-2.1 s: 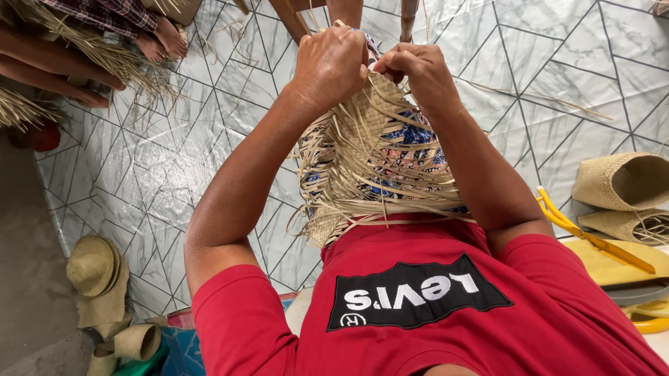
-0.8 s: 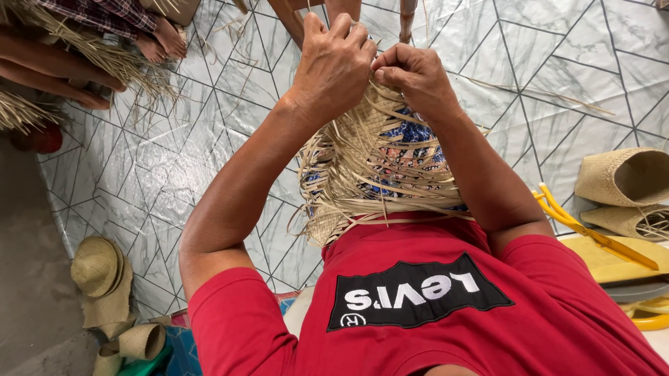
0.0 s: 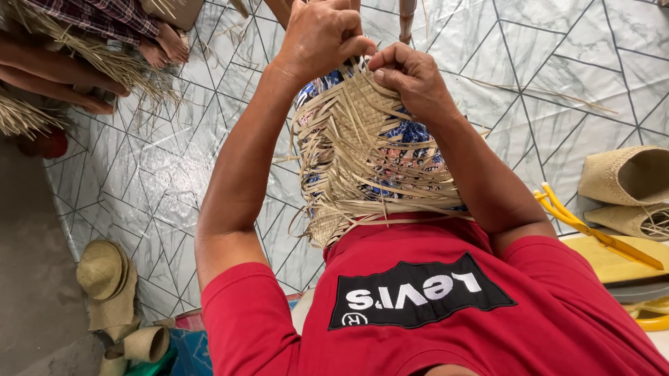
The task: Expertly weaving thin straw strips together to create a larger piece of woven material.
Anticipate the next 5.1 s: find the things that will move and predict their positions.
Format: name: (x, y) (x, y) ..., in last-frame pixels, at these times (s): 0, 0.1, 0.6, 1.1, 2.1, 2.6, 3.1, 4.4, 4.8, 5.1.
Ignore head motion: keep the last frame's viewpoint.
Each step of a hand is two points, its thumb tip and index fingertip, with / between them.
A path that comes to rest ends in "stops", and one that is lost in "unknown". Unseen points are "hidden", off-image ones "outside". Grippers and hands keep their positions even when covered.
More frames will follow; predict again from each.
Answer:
partly woven straw piece: (360, 150) (360, 151) (365, 159) (359, 159) (357, 159) (358, 160) (359, 162) stops
left hand: (378, 43)/(348, 42) (376, 42)/(345, 45) (389, 74)/(350, 74) (378, 43)/(352, 57) (383, 55)/(365, 54) (370, 63)/(360, 56) (364, 68)/(359, 72) (358, 70)/(344, 80) (351, 88)/(350, 81) (362, 69)/(365, 58)
right hand: (377, 73)/(372, 70) (378, 73)/(373, 68) (379, 89)/(392, 76) (375, 75)/(385, 75) (375, 75)/(377, 76) (373, 86)/(378, 74) (371, 86)/(381, 75) (374, 78)/(370, 79) (374, 76)/(373, 79) (378, 74)/(382, 80)

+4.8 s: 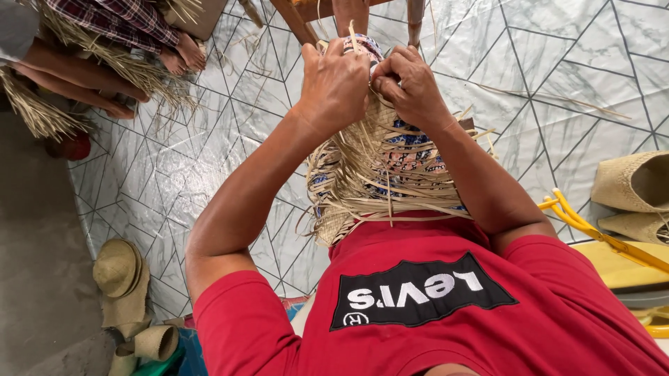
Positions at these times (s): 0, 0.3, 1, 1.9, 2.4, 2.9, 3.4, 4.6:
partly woven straw piece: (364, 161) (364, 164) (368, 153) (349, 157) (351, 157) (349, 156) (353, 160) (366, 158)
left hand: (358, 90)/(357, 84) (368, 72)/(371, 61) (334, 91)/(329, 78) (329, 107)/(324, 108) (283, 138)/(286, 140) (247, 168)/(248, 164) (343, 100)/(341, 88) (373, 74)/(364, 75)
right hand: (380, 79)/(379, 81) (384, 77)/(387, 83) (379, 76)/(380, 80) (380, 77)/(381, 82) (383, 77)/(386, 84) (391, 68)/(392, 75) (388, 72)/(388, 80) (388, 80)/(384, 77)

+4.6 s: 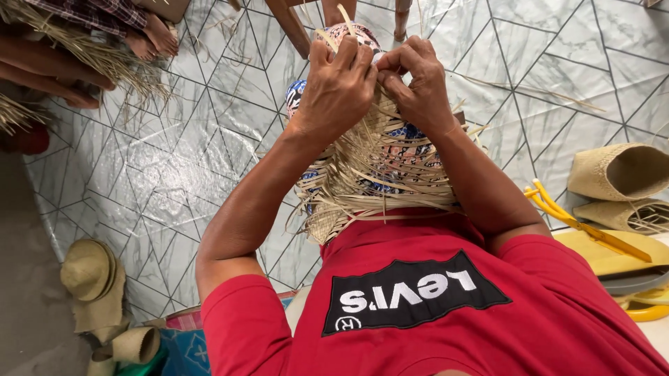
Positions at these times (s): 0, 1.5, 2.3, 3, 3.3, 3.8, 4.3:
partly woven straw piece: (362, 158) (370, 154) (371, 152) (375, 155) (375, 154) (373, 156) (380, 162)

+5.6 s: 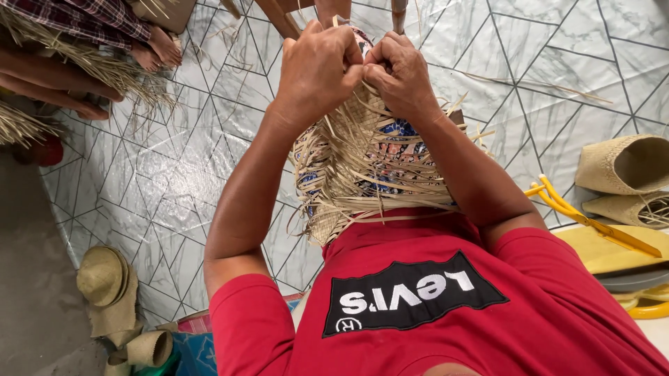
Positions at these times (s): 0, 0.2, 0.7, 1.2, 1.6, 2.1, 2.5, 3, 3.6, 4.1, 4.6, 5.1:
left hand: (358, 67)/(353, 63) (355, 66)/(353, 60) (355, 57)/(359, 48) (364, 49)/(358, 62) (356, 66)/(346, 63) (346, 66)/(350, 76) (364, 63)/(358, 60) (358, 58)/(352, 62) (361, 61)/(357, 66) (347, 63)/(351, 73) (351, 57)/(349, 79) (344, 60)/(353, 72)

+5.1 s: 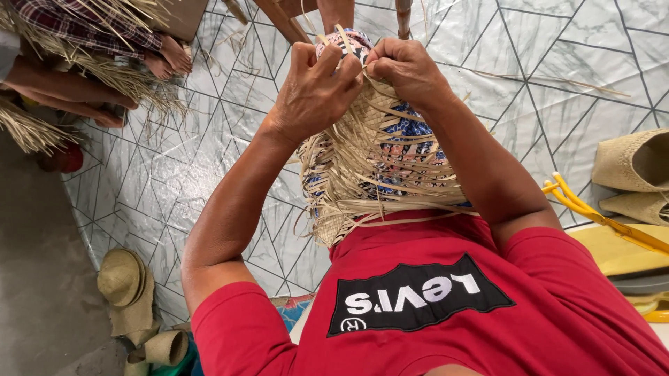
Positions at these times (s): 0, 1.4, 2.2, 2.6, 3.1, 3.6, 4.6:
partly woven straw piece: (362, 156) (385, 164) (375, 164) (370, 159) (364, 158) stops
left hand: (342, 64)/(351, 75) (386, 54)/(368, 70) (364, 70)/(355, 76) (364, 71)/(352, 74) (364, 68)/(352, 74) (367, 64)/(358, 68) (338, 77)/(333, 75)
right hand: (373, 69)/(372, 71) (386, 67)/(388, 66) (380, 68)/(382, 72) (378, 69)/(375, 65) (385, 71)/(381, 72) (379, 68)/(380, 71) (379, 61)/(383, 65)

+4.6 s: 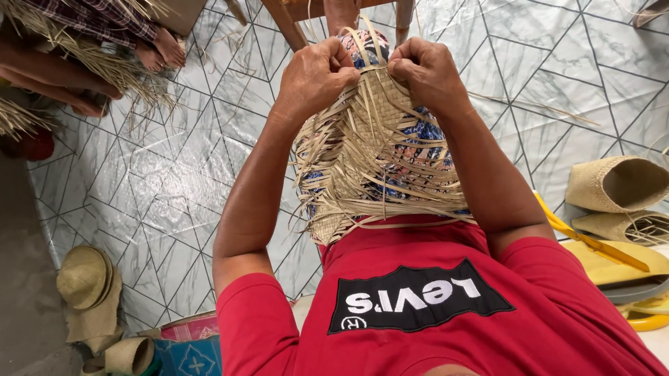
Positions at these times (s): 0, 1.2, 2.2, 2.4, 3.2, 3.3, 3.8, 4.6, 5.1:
partly woven straw piece: (368, 155) (371, 154) (371, 158) (370, 156) (371, 158) (371, 158) (376, 165) (380, 167) (385, 168)
left hand: (352, 76)/(346, 74) (360, 75)/(354, 80) (380, 73)/(370, 71) (378, 75)/(369, 75) (379, 62)/(371, 63) (381, 59)/(373, 62) (364, 80)/(355, 78) (381, 120)/(377, 124) (387, 128)/(389, 125)
right hand: (391, 66)/(394, 70) (390, 67)/(392, 73) (390, 78)/(402, 68) (392, 84)/(401, 69) (394, 78)/(401, 63) (394, 73)/(395, 63) (390, 84)/(394, 86) (410, 112)/(407, 108) (421, 122)/(419, 125)

